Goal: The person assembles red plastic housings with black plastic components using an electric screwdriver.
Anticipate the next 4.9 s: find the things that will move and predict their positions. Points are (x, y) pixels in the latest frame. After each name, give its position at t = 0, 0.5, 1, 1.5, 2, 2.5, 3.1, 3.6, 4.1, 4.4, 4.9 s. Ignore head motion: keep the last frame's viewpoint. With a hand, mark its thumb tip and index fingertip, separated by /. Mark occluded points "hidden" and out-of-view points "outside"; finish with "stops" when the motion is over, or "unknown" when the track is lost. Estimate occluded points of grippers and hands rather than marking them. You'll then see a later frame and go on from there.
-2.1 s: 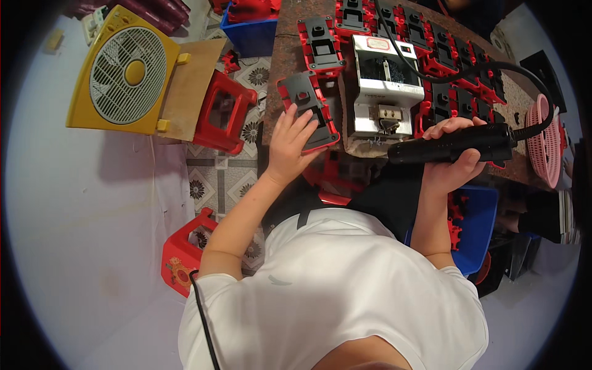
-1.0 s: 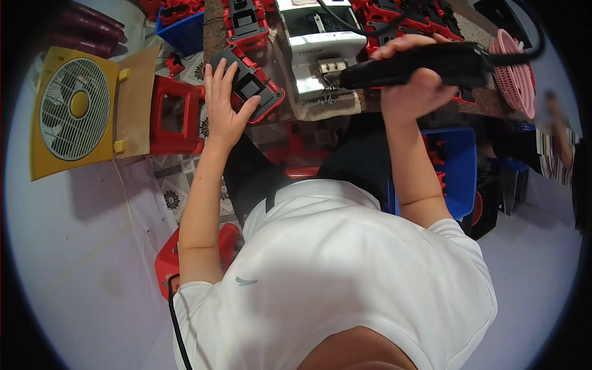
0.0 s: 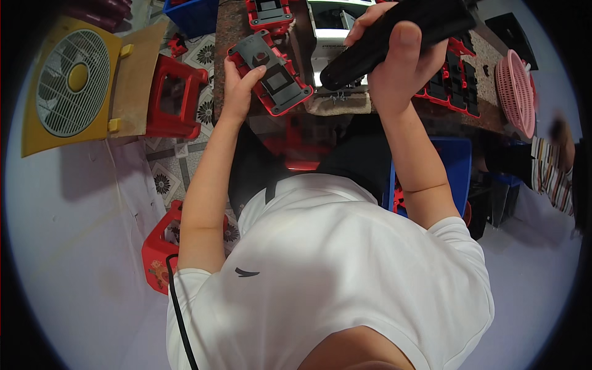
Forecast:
black electric screwdriver: (393, 39) (348, 31) (409, 46) (418, 53) (363, 44) (319, 49) (357, 35) (407, 41) outside (253, 0) (241, 2)
right hand: (414, 13)/outside (300, 35)/outside (412, 36)/(417, 9) (417, 55)/(422, 19) outside (268, 74)/(308, 15) (362, 2)/outside (387, 34)/(398, 8) outside outside outside

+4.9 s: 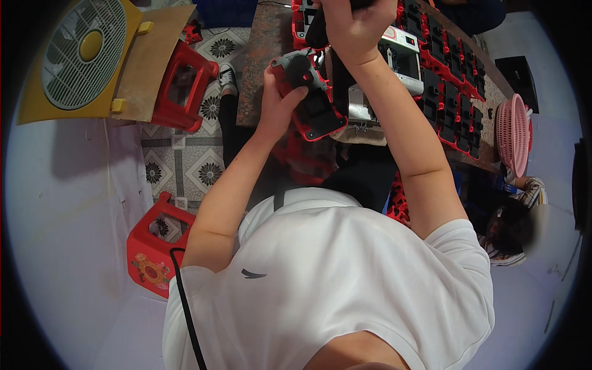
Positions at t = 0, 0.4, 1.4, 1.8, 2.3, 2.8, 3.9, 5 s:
black electric screwdriver: (321, 23) (438, 75) (447, 105) (445, 111) (452, 100) (453, 124) (457, 107) (456, 99)
red housing with black cover: (308, 94) (311, 95) (313, 91) (333, 88) (333, 88) (333, 88) (314, 92) (312, 92)
left hand: (304, 88)/(288, 61) (303, 84)/(283, 61) (314, 80)/(283, 53) (345, 100)/(355, 82) (350, 133)/(362, 111) (341, 111)/(344, 99) (310, 80)/(293, 57) (308, 78)/(293, 56)
right hand: outside (472, 47)/(452, 28) (427, 106)/(450, 83) (429, 113)/(445, 83) (440, 93)/(457, 82) (425, 116)/(460, 98) (436, 103)/(457, 77) (495, 83)/(473, 58)

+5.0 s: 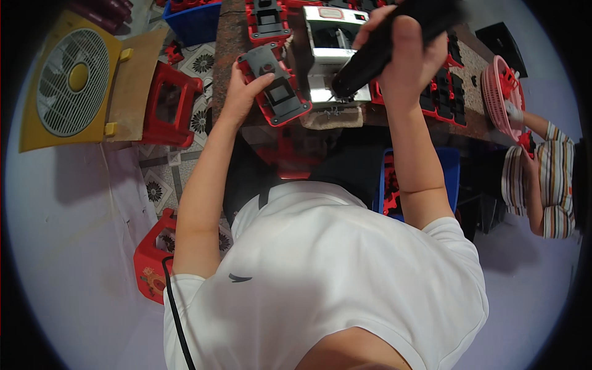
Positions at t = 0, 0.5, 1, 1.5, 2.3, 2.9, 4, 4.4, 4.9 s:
black electric screwdriver: (388, 44) outside outside outside (375, 98) (340, 108) (457, 105) (458, 112) (430, 79)
red housing with black cover: (273, 83) (274, 82) (269, 81) (273, 81) (228, 107) hidden hidden hidden hidden
red housing with black cover: (267, 18) (267, 18) hidden hidden (208, 40) hidden hidden hidden hidden
red housing with black cover: hidden hidden hidden hidden outside outside outside (230, 35) (245, 77)
red housing with black cover: hidden hidden hidden hidden outside outside outside (278, 40) (276, 26)
left hand: (271, 73)/(257, 56) (277, 74)/(258, 52) (279, 74)/(262, 54) (278, 76)/(263, 54) (201, 79)/(200, 39) (447, 214)/(478, 190) outside (253, 71)/(261, 46) (273, 111)/(281, 93)
right hand: (418, 10)/(399, 1) outside outside outside (354, 106)/(374, 86) (334, 126)/(344, 111) (452, 104)/(452, 83) (463, 106)/(462, 85) (410, 65)/(429, 59)

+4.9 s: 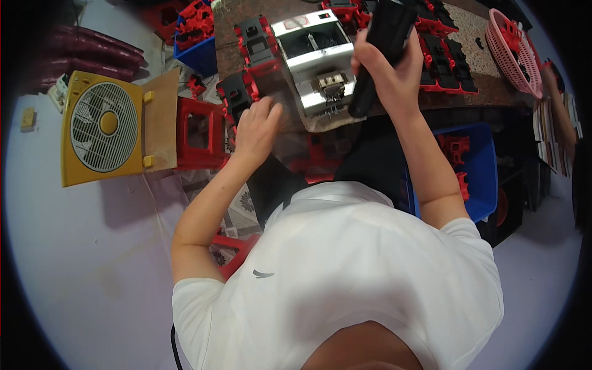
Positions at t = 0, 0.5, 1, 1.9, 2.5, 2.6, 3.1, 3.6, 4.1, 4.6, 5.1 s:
black electric screwdriver: (381, 48) (357, 50) (306, 58) (233, 69) (297, 75) (292, 63) (341, 43) (311, 60) (265, 78) (255, 73) (336, 41)
red housing with black cover: (240, 100) (253, 104) (262, 102) (263, 102) (263, 102) (262, 101) (264, 100) (267, 99) (262, 100) (259, 96) (266, 100)
left hand: (277, 123)/(277, 105) (248, 94)/(224, 80) (259, 91)/(244, 82) unknown
right hand: (351, 43)/(375, 29) (316, 61)/(346, 33) (278, 55)/(291, 27) (212, 89)/(211, 39) (265, 101)/(273, 50) (260, 89)/(267, 43) (322, 50)/(330, 10) (304, 25)/(299, 10) (236, 109)/(247, 64) (226, 130)/(227, 65) (324, 30)/(329, 3)

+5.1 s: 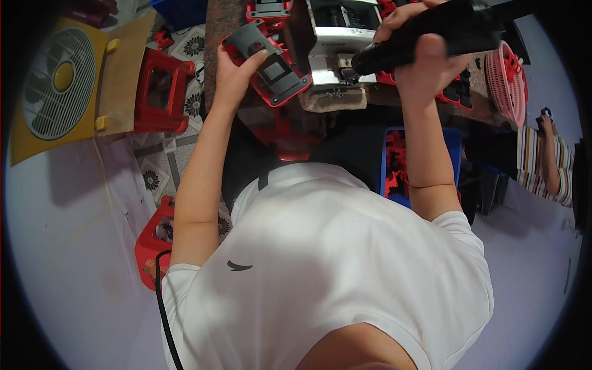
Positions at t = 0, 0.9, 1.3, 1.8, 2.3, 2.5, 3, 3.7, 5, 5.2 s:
black electric screwdriver: (426, 39) outside outside outside outside outside outside (385, 23) outside outside
red housing with black cover: (265, 63) (272, 68) (275, 68) (275, 69) (276, 69) (276, 69) (277, 69) (266, 64) (277, 64) (277, 66)
left hand: (266, 51)/(245, 37) (269, 58)/(250, 38) (271, 58)/(250, 39) (271, 59)/(250, 41) (271, 59)/(250, 41) (271, 59)/(251, 40) (272, 60)/(254, 40) (266, 52)/(250, 35) (273, 54)/(252, 33) (262, 37)/(234, 27)
right hand: (437, 29)/outside outside outside outside outside outside outside (374, 4)/outside outside outside

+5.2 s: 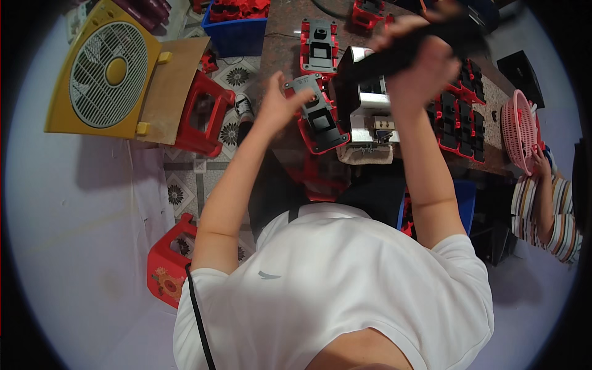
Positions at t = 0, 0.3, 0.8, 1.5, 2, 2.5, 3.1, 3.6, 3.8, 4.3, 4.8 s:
black electric screwdriver: (416, 48) (469, 133) (451, 129) (417, 120) (413, 119) (375, 110) (439, 125) (416, 129) (396, 126) (372, 112) (421, 116)
red housing with black cover: (316, 113) (307, 108) (323, 110) (321, 67) stops
red housing with black cover: (319, 46) (320, 42) (354, 93) (322, 128) (315, 132) (314, 128) (312, 111) (316, 123) (312, 122) (303, 114) (317, 125)
left hand: (308, 87)/(283, 71) (315, 41)/(305, 49) (283, 80)/(298, 77) (294, 118)/(266, 101) (306, 118)/(276, 102) (308, 118)/(277, 98) (300, 98)/(272, 87) (307, 106)/(286, 94) stops
right hand: (434, 41)/(413, 21) (503, 149)/(485, 100) (442, 137)/(451, 103) (445, 88)/(436, 75) (406, 117)/(406, 90) (328, 133)/(361, 89) (439, 130)/(445, 101) (423, 121)/(412, 79) (363, 132)/(387, 90) (332, 148)/(342, 112) (432, 100)/(427, 68)

